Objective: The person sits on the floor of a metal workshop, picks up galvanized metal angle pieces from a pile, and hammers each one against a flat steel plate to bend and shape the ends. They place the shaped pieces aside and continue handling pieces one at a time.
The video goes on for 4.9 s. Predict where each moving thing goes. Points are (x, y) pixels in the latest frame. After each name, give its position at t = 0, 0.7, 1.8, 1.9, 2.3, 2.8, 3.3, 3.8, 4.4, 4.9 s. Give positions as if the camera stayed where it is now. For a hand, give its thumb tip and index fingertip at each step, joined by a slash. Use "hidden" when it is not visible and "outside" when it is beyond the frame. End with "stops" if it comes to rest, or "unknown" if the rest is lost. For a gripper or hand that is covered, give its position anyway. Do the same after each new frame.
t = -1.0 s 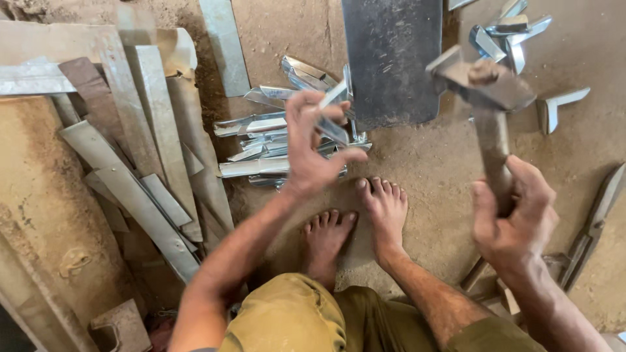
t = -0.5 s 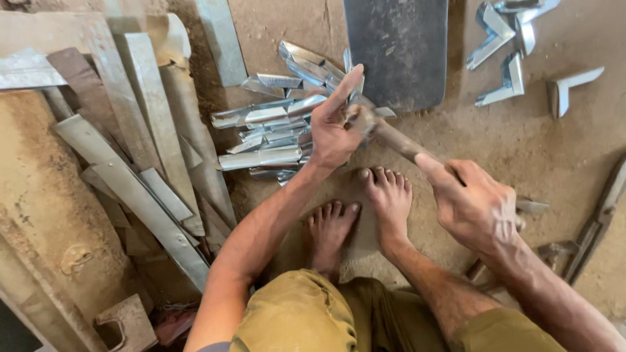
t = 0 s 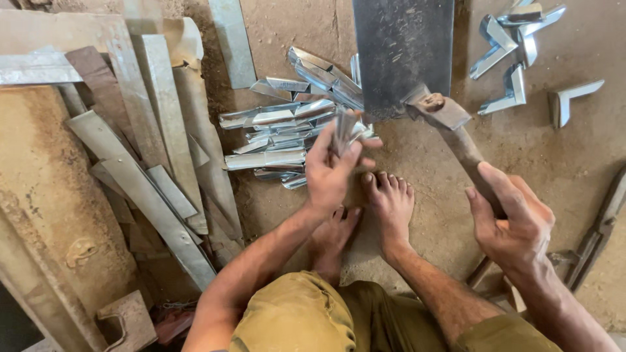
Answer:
wooden-handled metal hammer: (458, 140) (402, 138) (436, 173) (457, 169) (457, 169) (457, 169) (457, 169) (415, 174) (420, 143) (407, 151)
galvanized metal angle piece: (347, 130) (361, 105) (496, 24) stops
galvanized metal angle piece: (317, 76) (317, 76) (327, 81) (327, 73) (388, 155) (406, 172) (401, 186) (375, 129) (369, 109) (370, 102)
notched galvanized metal strip: (321, 65) (321, 65) (326, 71) (327, 61) (316, 38) stops
left hand: (363, 144)/(358, 108) (385, 129)/(368, 71) (304, 61)/(309, 58) (303, 68)/(300, 73) (377, 156)/(386, 133) (417, 160)/(417, 146) (391, 214)/(417, 156) (377, 144)/(354, 85) (371, 128)/(362, 62) (373, 125)/(365, 65)
right hand: (467, 189)/(482, 161) (442, 185)/(438, 160) (433, 189)/(434, 171) (430, 187)/(441, 161) (385, 182)/(396, 147) (386, 185)/(395, 181) (397, 211)/(382, 210) (428, 209)/(440, 197) (435, 195)/(447, 163) (439, 195)/(448, 163)

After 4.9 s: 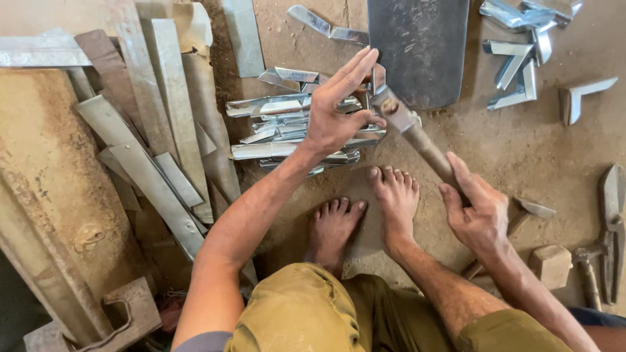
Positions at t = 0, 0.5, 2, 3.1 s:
wooden-handled metal hammer: (419, 140) (410, 147) (522, 110) (439, 115)
galvanized metal angle piece: (379, 93) (383, 101) (384, 90) (398, 61)
left hand: (380, 118)/(375, 55) (378, 113)/(374, 54) (402, 153)/(396, 61) (381, 127)/(404, 5)
right hand: (445, 189)/(456, 157) (444, 191)/(454, 158) (527, 182)/(556, 138) (462, 155)/(472, 136)

